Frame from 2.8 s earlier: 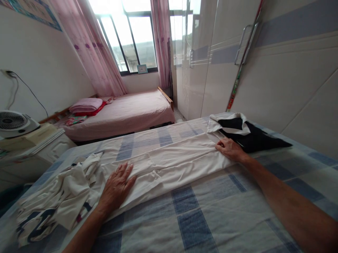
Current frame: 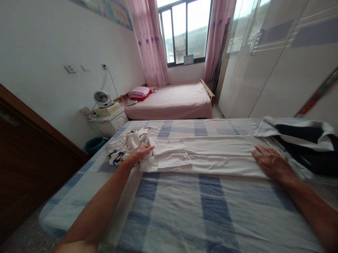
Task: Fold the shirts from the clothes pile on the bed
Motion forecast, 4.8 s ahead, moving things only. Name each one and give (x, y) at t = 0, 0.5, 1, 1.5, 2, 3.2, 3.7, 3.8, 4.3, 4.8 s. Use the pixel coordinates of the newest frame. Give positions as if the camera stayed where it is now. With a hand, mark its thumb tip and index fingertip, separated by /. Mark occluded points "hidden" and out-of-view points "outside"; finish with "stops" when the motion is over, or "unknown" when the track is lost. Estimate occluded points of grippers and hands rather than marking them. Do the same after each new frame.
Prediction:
white shirt with blue bow print: (203, 155) (205, 156) (207, 156) (215, 156) (223, 151) (237, 154) (240, 153) (243, 149) (224, 128) (194, 135)
left hand: (156, 148)/(150, 153) (162, 151)/(159, 153) (164, 151)/(162, 151) (166, 151)/(164, 147) (209, 130)/(203, 127) (195, 146)/(204, 145) (199, 148)/(208, 147) (200, 146)/(207, 145) (203, 101)/(202, 102) (181, 148)/(184, 148)
right hand: (254, 153)/(255, 148) (254, 152)/(255, 148) (250, 149)/(251, 142) (197, 152)/(196, 143) (261, 138)/(250, 137) (205, 178)/(203, 161) (215, 157)/(209, 156) (223, 148)/(218, 149) (240, 92)/(241, 95) (223, 139)/(217, 140)

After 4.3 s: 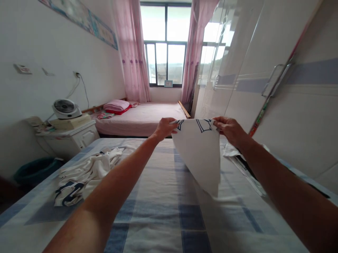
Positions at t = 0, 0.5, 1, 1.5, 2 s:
white shirt with blue bow print: (201, 151) (174, 157) (174, 174) stops
left hand: (182, 125)/(181, 125) (160, 173)/(163, 174) (167, 181)/(168, 169) (173, 196)/(173, 177) (174, 198)/(171, 176)
right hand: (211, 121)/(211, 123) (201, 162)/(195, 163) (191, 168)/(188, 160) (186, 177)/(184, 167) (186, 177)/(184, 168)

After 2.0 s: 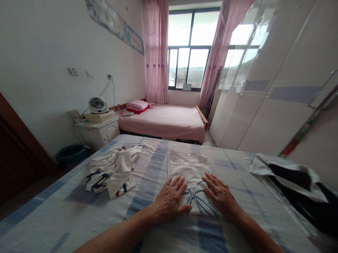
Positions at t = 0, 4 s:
left hand: (192, 209)/(189, 184) (129, 162)/(125, 157)
right hand: (205, 188)/(202, 178) (221, 247)/(208, 231)

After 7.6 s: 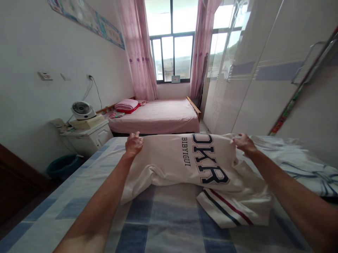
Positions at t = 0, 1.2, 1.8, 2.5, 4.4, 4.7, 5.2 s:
cream T-shirt with navy IOKR lettering: (187, 165) (180, 198) (180, 198) (180, 198) (184, 199) stops
left hand: (143, 138)/(142, 135) (139, 173)/(142, 173) (153, 164)/(151, 156) (146, 160)/(142, 153) (131, 153)/(129, 156) (133, 153)/(134, 155) (134, 158)/(136, 152)
right hand: (231, 136)/(233, 134) (255, 187)/(240, 168) (207, 165)/(205, 156) (209, 164)/(206, 157) (233, 157)/(234, 161) (233, 156)/(234, 158) (233, 156)/(236, 156)

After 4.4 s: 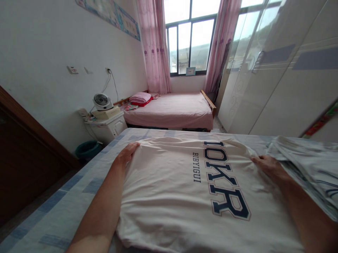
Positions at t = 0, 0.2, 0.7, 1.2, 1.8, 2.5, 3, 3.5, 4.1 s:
cream T-shirt with navy IOKR lettering: (193, 193) (192, 193) (192, 192) (189, 191) (202, 103) (197, 158) (198, 162) (202, 165) (198, 169)
left hand: (144, 143)/(142, 146) (145, 144)/(146, 145) (147, 148)/(148, 143) (142, 144)/(142, 136) (137, 83)/(131, 77) (141, 157)/(139, 153) (141, 158)/(142, 153) (134, 164)/(137, 155) (132, 173)/(136, 167)

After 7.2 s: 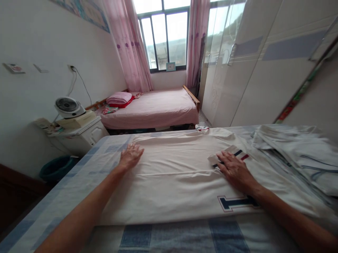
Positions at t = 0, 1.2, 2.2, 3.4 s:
cream T-shirt with navy IOKR lettering: (180, 176) (180, 176) (182, 177) (186, 173)
right hand: (218, 163)/(216, 154) (223, 149)/(218, 140) (315, 200)/(313, 204) (256, 187)/(247, 172)

